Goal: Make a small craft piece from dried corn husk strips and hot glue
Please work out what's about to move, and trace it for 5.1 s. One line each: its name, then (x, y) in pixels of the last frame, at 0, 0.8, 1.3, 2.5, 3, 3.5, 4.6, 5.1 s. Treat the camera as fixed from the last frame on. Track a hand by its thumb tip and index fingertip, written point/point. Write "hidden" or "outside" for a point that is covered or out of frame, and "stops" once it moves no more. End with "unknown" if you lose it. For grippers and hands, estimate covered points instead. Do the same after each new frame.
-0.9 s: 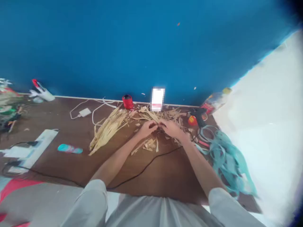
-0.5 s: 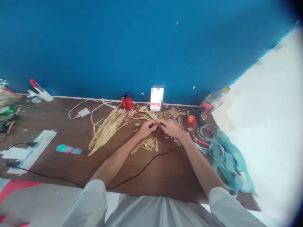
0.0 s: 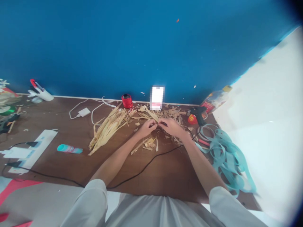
left hand: (157, 125)/(156, 127) (156, 124)/(156, 126) (156, 124)/(158, 119) (158, 128)/(157, 122) (157, 125)/(157, 127) stops
right hand: (160, 124)/(158, 125) (170, 116)/(165, 115) (166, 116)/(168, 120) (158, 125)/(157, 127) (161, 121)/(159, 122) (158, 125)/(159, 127) (161, 123)/(160, 125) (161, 121)/(159, 119)

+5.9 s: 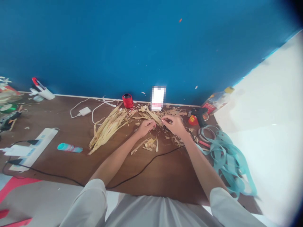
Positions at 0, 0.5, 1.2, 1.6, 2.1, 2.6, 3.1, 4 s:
black hot glue gun: (200, 115) (200, 115) (200, 112) (199, 114) (205, 103) (190, 111) (172, 114) (165, 114)
left hand: (155, 122)/(155, 128) (155, 122)/(154, 128) (156, 122)/(156, 123) (156, 122)/(155, 122) (156, 120)/(156, 123) (157, 122)/(156, 122) (156, 121)/(156, 119) (157, 123)/(157, 124)
right hand: (163, 121)/(161, 121) (163, 121)/(161, 121) (195, 109)/(196, 108) (193, 117)/(203, 116) (202, 108)/(201, 117) (186, 113)/(188, 117) (168, 120)/(172, 121) (162, 120)/(162, 117)

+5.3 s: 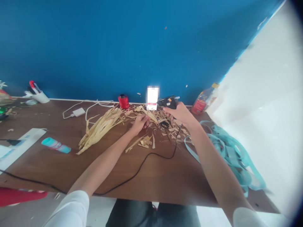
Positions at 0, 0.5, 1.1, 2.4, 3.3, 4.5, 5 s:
black hot glue gun: (169, 103) (165, 107) (161, 110) stops
right hand: (164, 108)/(164, 110) (161, 112)/(163, 116) (159, 115)/(161, 112) stops

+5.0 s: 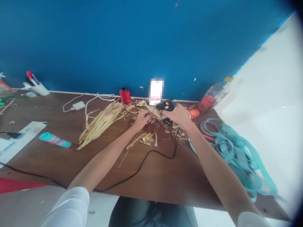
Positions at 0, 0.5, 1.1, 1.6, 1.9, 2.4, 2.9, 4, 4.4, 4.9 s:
black hot glue gun: (167, 106) (166, 104) (177, 99) (193, 107) (201, 112) (198, 114) (194, 115) stops
small corn husk piece: hidden hidden hidden hidden hidden hidden hidden hidden (169, 117) (161, 114)
right hand: (163, 111)/(167, 108) (163, 109)/(167, 112) (170, 103)/(180, 97) unknown

